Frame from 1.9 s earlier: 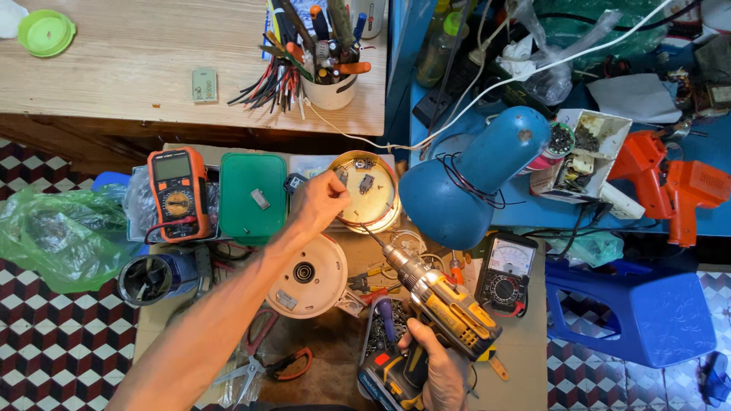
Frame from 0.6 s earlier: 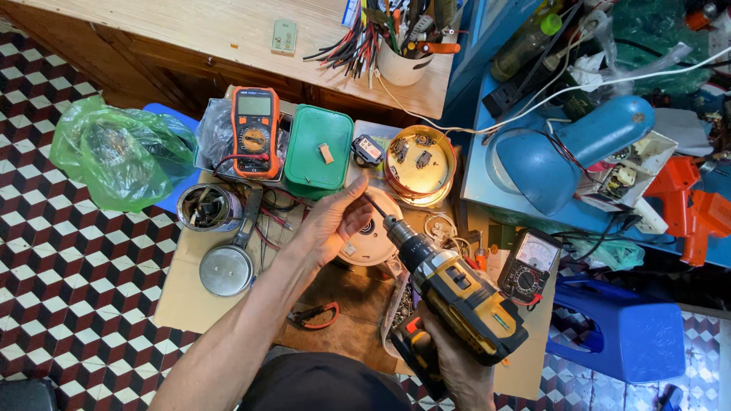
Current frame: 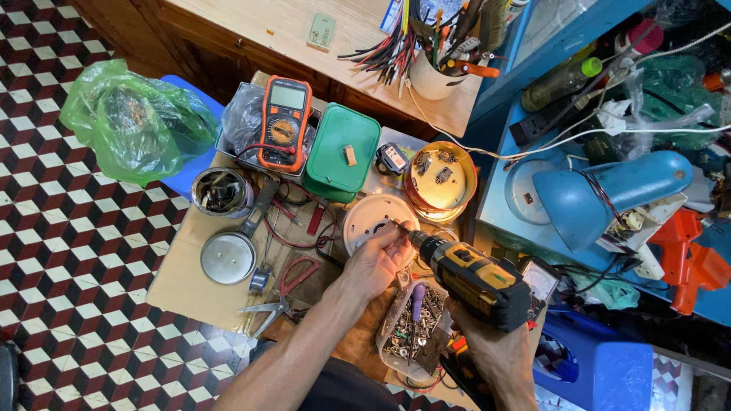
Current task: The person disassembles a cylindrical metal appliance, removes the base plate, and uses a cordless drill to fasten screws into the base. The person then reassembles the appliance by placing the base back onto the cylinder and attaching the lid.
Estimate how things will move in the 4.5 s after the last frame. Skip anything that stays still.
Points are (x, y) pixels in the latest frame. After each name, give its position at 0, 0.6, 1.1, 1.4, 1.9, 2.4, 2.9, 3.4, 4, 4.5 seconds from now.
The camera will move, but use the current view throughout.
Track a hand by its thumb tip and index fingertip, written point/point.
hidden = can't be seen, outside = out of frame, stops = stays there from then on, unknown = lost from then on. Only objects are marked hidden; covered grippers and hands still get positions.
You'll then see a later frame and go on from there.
yellow and black cordless drill: (477, 285) (465, 252) (446, 226) (442, 225) (445, 223) (434, 229) (520, 250) (489, 263) (497, 283) (502, 314)
pale pink electric kettle: (377, 228) (377, 228) (381, 233) (381, 235) (382, 236) (380, 236) (379, 237) (386, 241) (379, 241) (379, 241)
small screw: (394, 223) (387, 218) (379, 215) (381, 216) (381, 219) hidden hidden hidden hidden hidden
left hand: (398, 226)/(404, 217) (390, 223)/(394, 214) (362, 222)/(351, 194) (361, 224)/(352, 196) (361, 227)/(351, 199) (361, 229)/(351, 201) (362, 228)/(350, 201) (397, 223)/(401, 206) (425, 201)/(424, 199) (441, 195)/(435, 190)
right hand: (450, 305)/(460, 286) (445, 278)/(450, 257) (433, 257)/(434, 230) (431, 253)/(430, 230) (430, 250)/(429, 227) (434, 257)/(442, 233) (484, 267)/(505, 245) (462, 266)/(467, 262) (472, 279)/(478, 274) (468, 315)/(469, 311)

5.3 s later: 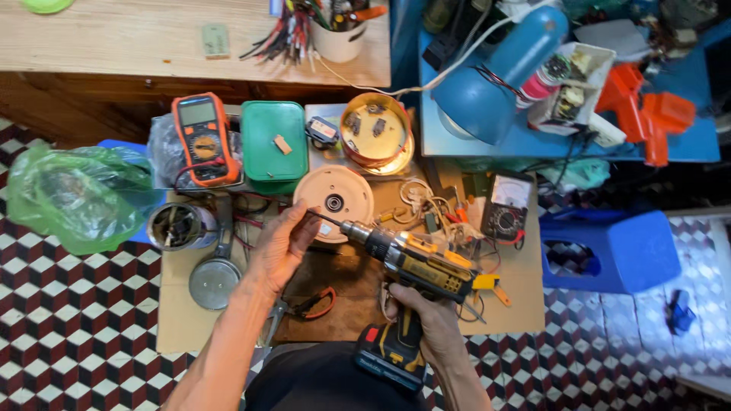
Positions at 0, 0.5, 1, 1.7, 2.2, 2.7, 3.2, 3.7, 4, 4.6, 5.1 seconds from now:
yellow and black cordless drill: (425, 272) (424, 274) (411, 252) (370, 183) (354, 187) (354, 186) (368, 198) (531, 340) (532, 319) (515, 303) (514, 298)
pale pink electric kettle: (333, 204) (333, 204) (333, 204) (329, 199) (321, 202) (320, 202) (327, 204) (332, 212) (337, 213) (335, 213) (338, 221)
small screw: (310, 211) (337, 216) (318, 205) (296, 201) hidden hidden hidden hidden hidden hidden hidden
left hand: (299, 206)/(307, 207) (328, 215)/(337, 211) (329, 215)/(335, 203) (329, 226)/(294, 179) (327, 229)/(285, 171) (329, 229)/(284, 169) (329, 231)/(293, 181) (333, 243)/(300, 206) (340, 247)/(306, 222) (338, 243)/(306, 224) (318, 239)/(318, 219)
right hand: (395, 289)/(389, 280) (388, 297)/(391, 289) (380, 274)/(391, 252) (359, 215)/(360, 192) (337, 218)/(335, 199) (342, 215)/(339, 196) (365, 227)/(378, 200) (523, 326)/(518, 322) (546, 298)/(532, 296) (488, 312)/(498, 316) (334, 280)/(342, 263)

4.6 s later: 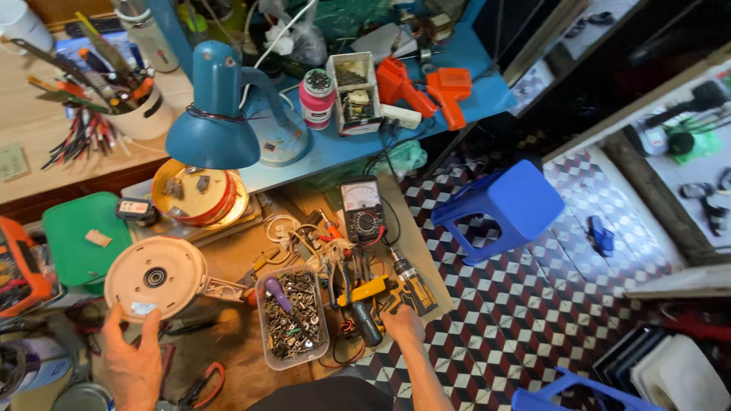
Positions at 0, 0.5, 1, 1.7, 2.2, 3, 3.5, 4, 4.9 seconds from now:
pale pink electric kettle: (155, 279) (148, 287) (139, 275) (127, 275) (138, 271) (143, 271) (141, 277) stops
small white sticker: (143, 308) (143, 308) (143, 308) hidden hidden (166, 292) (221, 318) (206, 353) (203, 364)
left hand: (160, 309)/(118, 303) (118, 314)/(112, 294) (97, 320)/(90, 292) (72, 308)/(66, 283) (79, 285)/(83, 270) (79, 284)/(83, 269) (80, 312)/(78, 296) (190, 361)/(203, 352) (162, 368)/(184, 377)
right hand: (380, 310)/(394, 311) (128, 352)/(131, 330) (144, 298)/(144, 283) (118, 297)/(130, 299) (111, 304)/(123, 299) (148, 295)/(162, 302) (214, 326)/(213, 329) (213, 358)/(215, 360) (192, 376)/(198, 364)

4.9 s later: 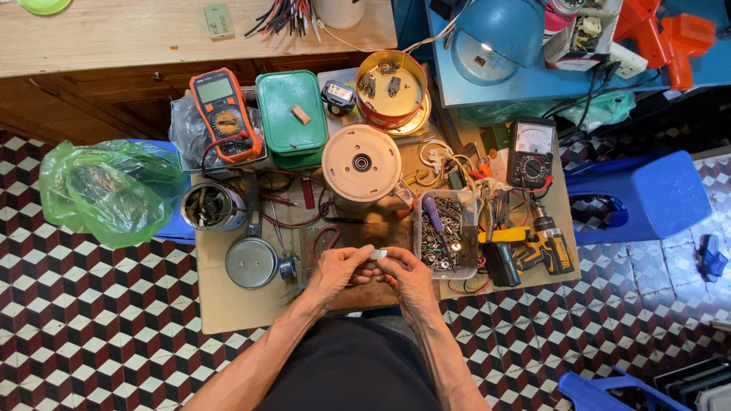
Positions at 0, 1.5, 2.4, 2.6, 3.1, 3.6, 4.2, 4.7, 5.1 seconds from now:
pale pink electric kettle: (361, 164) (363, 162) (355, 186) (345, 203) (328, 219) (347, 217) (370, 209) stops
left hand: (370, 244)/(376, 258) (354, 148)/(323, 130) (348, 184)/(328, 155) (318, 192)/(308, 184) (294, 223)/(300, 217) (314, 200)/(314, 180) (354, 224)/(327, 187) (357, 225)/(334, 190) (354, 222)/(334, 189)
right hand: (383, 259)/(381, 252) (423, 201)/(407, 211) (408, 190)/(392, 200) (400, 201)/(391, 204) (385, 232)/(384, 212) (390, 271)/(390, 256) (390, 249)/(398, 238) (397, 242)/(404, 222) (398, 240)/(401, 221)

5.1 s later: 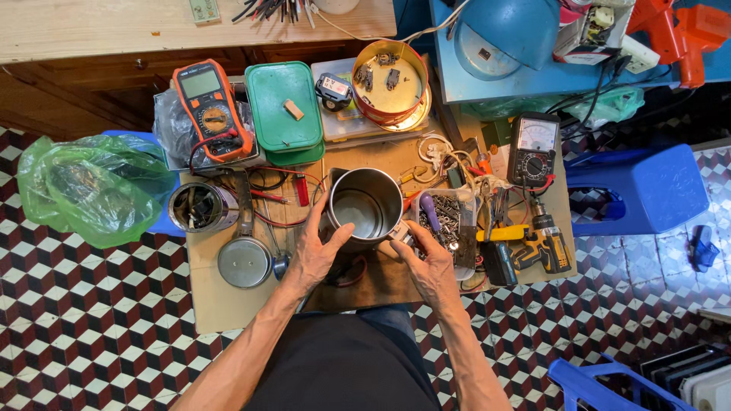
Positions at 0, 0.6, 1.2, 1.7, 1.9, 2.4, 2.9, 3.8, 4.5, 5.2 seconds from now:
pale pink electric kettle: (364, 208) (345, 186) (335, 181) (340, 184) (342, 185) (341, 184) (343, 181) (346, 182) (354, 177) (357, 188)
small pink plastic switch cap: (294, 108) (294, 108) (294, 108) (294, 108) (294, 108) (294, 108) (294, 108) (288, 93) (377, 199) (405, 225)
left hand: (350, 228)/(329, 192) (365, 206)/(355, 176) (349, 182)/(341, 168) (357, 191)/(346, 176) (360, 192)/(349, 178) (347, 176)/(355, 171) (366, 191)/(350, 177) (275, 89)/(276, 53) (368, 209)/(373, 180) (358, 207)/(360, 168)
right hand: (396, 246)/(400, 225) (360, 216)/(365, 203) (363, 202)/(349, 199) (381, 198)/(354, 201) (381, 199)/(354, 207) (366, 207)/(353, 203) (383, 198)/(361, 200) (369, 216)/(373, 195) (410, 237)/(417, 213) (416, 240)/(409, 231)

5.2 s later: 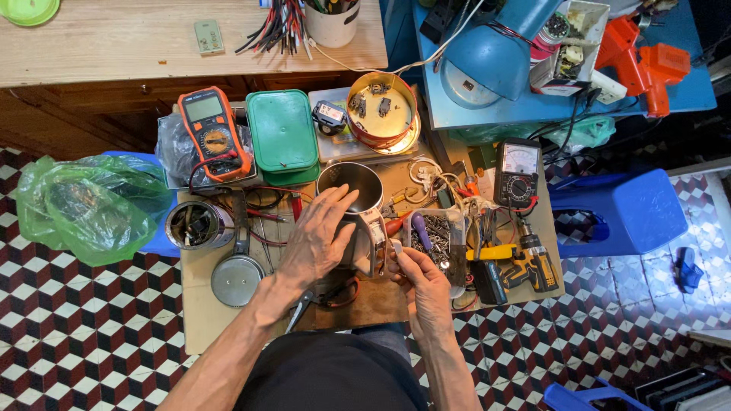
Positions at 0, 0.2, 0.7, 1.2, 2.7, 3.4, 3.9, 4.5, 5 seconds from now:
pale pink electric kettle: (351, 209) (350, 210) (349, 211) (349, 211) (336, 203) (366, 208) (407, 233) (415, 240) (408, 235)
small pink plastic switch cap: (396, 245) (397, 242) (377, 229) (376, 228) (357, 210) (359, 191) (397, 176) (390, 190) (383, 182)
left hand: (351, 227)/(353, 191) (366, 250)/(363, 198) (370, 252)/(364, 201) (370, 248)/(365, 199) (362, 226)/(343, 182) (360, 193)/(358, 173) (405, 162)/(398, 156) (404, 172)/(394, 174) (394, 162)/(388, 164)
right hand: (406, 260)/(400, 251) (406, 254)/(401, 247) (379, 236)/(386, 232) (376, 236)/(384, 233) (361, 252)/(377, 226) (373, 226)/(381, 197) (413, 201)/(425, 176) (415, 203)/(421, 185) (418, 196)/(408, 181)

